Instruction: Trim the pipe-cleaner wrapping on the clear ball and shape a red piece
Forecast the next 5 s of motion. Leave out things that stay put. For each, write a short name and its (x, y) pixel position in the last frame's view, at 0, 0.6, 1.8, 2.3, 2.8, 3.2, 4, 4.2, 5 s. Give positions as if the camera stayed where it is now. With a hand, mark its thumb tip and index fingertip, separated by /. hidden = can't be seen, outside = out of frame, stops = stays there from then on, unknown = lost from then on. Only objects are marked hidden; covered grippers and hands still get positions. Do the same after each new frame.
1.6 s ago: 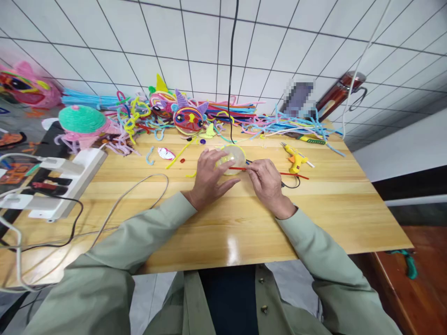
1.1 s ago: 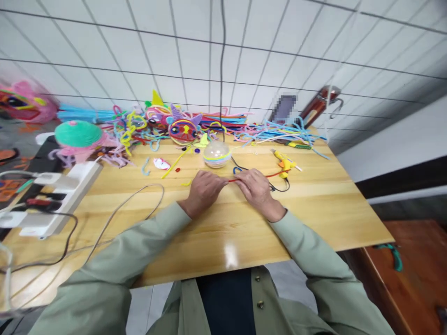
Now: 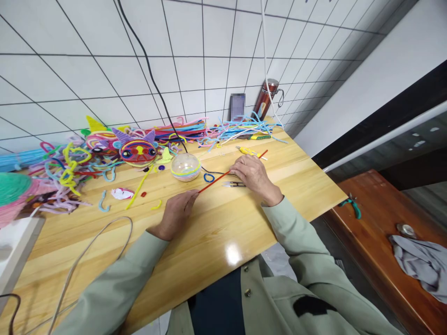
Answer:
red pipe cleaner: (230, 172) (218, 178) (204, 163) (199, 170) (187, 166) (168, 161) (186, 174) (188, 180) (185, 190)
left hand: (196, 195)/(198, 194) (195, 189)/(198, 195) (201, 177)/(201, 182) (200, 173)/(203, 181) (192, 170)/(194, 175) (168, 156)/(173, 160) (200, 173)/(202, 183) (204, 179)/(205, 189) (204, 188)/(204, 200)
right hand: (228, 171)/(228, 171) (217, 178)/(214, 179) (215, 155)/(212, 157) (208, 161)/(205, 164) (211, 151)/(209, 138) (193, 175)/(191, 166) (203, 163)/(203, 167) (209, 173)/(209, 176) (209, 186)/(207, 187)

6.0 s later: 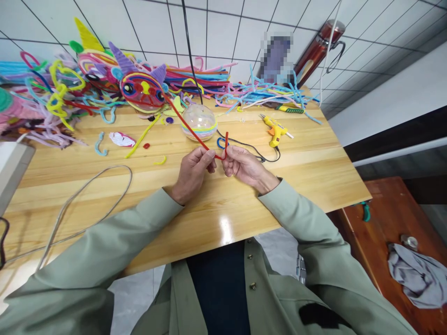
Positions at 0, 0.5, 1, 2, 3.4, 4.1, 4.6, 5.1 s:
red pipe cleaner: (203, 145) (201, 141) (195, 145) (216, 158) (200, 103) (202, 96) (205, 96) (216, 103)
clear plastic ball wrapped with pipe cleaners: (199, 123) (199, 123) (199, 123) (199, 123) (199, 123) (199, 123) (199, 123) (207, 134)
left hand: (219, 149)/(213, 165) (217, 147)/(210, 157) (210, 146)/(203, 155) (231, 158)/(225, 179) (184, 92)/(182, 103) (182, 98)/(180, 107) (182, 101)/(190, 106) (210, 130)/(209, 118)
right hand: (225, 146)/(224, 157) (221, 154)/(225, 162) (222, 152)/(225, 159) (249, 114)/(251, 131) (195, 109)/(200, 105) (208, 105)/(199, 105) (216, 104)/(208, 100) (221, 110)/(217, 105)

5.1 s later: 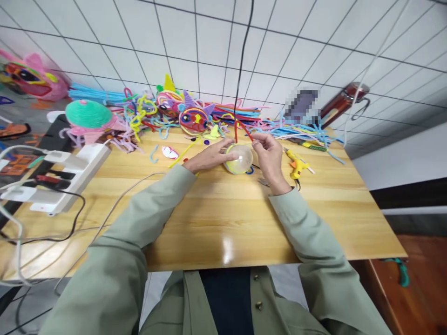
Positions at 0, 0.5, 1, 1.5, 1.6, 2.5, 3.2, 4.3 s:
red pipe cleaner: (249, 136) (249, 147) (250, 150) (251, 152) (251, 154) (250, 154) (261, 152) (262, 159)
clear plastic ball wrapped with pipe cleaners: (238, 159) (240, 163) (242, 166) (244, 167) (244, 167) (252, 154) stops
left hand: (242, 157)/(240, 145) (241, 169)/(240, 148) (242, 176)/(248, 148) (241, 151)/(244, 147) (241, 152)/(243, 148) (239, 147)/(238, 136) (256, 153)/(256, 145) (252, 164)/(251, 166)
right hand: (253, 141)/(250, 137) (250, 152)/(249, 148) (254, 156)/(249, 151) (254, 157)/(248, 153) (254, 157)/(248, 154) (254, 157)/(248, 154) (257, 154)/(254, 146) (262, 156)/(255, 160)

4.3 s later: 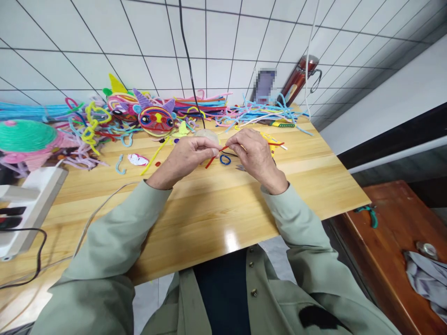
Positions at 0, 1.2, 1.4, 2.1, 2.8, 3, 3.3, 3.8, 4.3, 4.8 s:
red pipe cleaner: (229, 146) (219, 146) (218, 146) (219, 147) (220, 147) (222, 147) (223, 146) (226, 144) (223, 148) (223, 148)
left hand: (219, 152)/(220, 155) (217, 146)/(211, 154) (216, 145)/(210, 153) (210, 139)/(203, 149) (205, 135)/(201, 145) (207, 137)/(203, 145) (211, 135)/(206, 143) (217, 136)/(218, 139) (213, 138)/(212, 145) (216, 138)/(212, 142)
right hand: (229, 143)/(225, 148) (222, 148)/(217, 150) (221, 148)/(217, 149) (224, 149)/(217, 151) (225, 149)/(220, 152) (227, 148)/(222, 151) (226, 147)/(224, 150) (227, 145)/(225, 147) (224, 149)/(219, 148) (223, 151)/(217, 149)

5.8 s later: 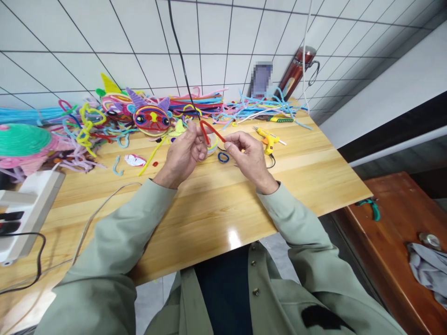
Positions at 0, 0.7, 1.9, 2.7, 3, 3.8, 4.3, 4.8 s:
red pipe cleaner: (223, 140) (217, 144) (219, 143) (223, 142) (225, 142) (229, 142) (232, 139) (233, 139)
left hand: (203, 115)/(207, 135) (221, 143)/(211, 148) (219, 144)/(210, 149) (229, 156)/(215, 160) (228, 159)/(215, 161) (226, 152)/(218, 158) (228, 154)/(219, 148) (217, 136)/(207, 145)
right hand: (222, 142)/(222, 144) (215, 147)/(221, 147) (223, 143)/(219, 145) (220, 145)/(225, 140) (221, 146)/(220, 145) (224, 136)/(223, 144) (224, 136)/(230, 148) (225, 136)/(229, 147)

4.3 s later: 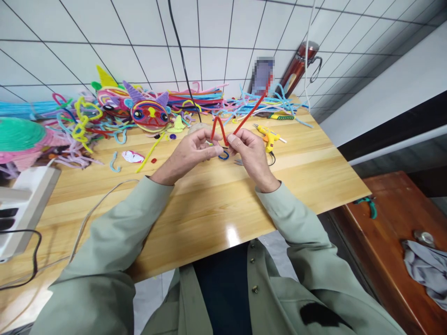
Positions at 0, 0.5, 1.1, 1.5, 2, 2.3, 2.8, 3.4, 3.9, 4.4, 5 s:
red pipe cleaner: (233, 136) (233, 136) (233, 135) (229, 137) (228, 138) (228, 138) (230, 140) (237, 144) stops
left hand: (228, 150)/(219, 145) (217, 132)/(207, 141) (217, 134)/(208, 142) (218, 136)/(210, 143) (219, 138)/(208, 147) (215, 130)/(208, 143) (217, 136)/(208, 146) (220, 140)/(212, 151) (221, 146)/(213, 153) (223, 144)/(216, 151) (224, 141)/(218, 148)
right hand: (224, 132)/(230, 145) (225, 133)/(229, 143) (226, 133)/(227, 142) (222, 138)/(225, 145) (221, 139)/(225, 146) (221, 139)/(225, 147) (217, 143)/(222, 146) (216, 143)/(220, 146) (218, 143)/(223, 147) (216, 144)/(219, 147) (219, 142)/(219, 143)

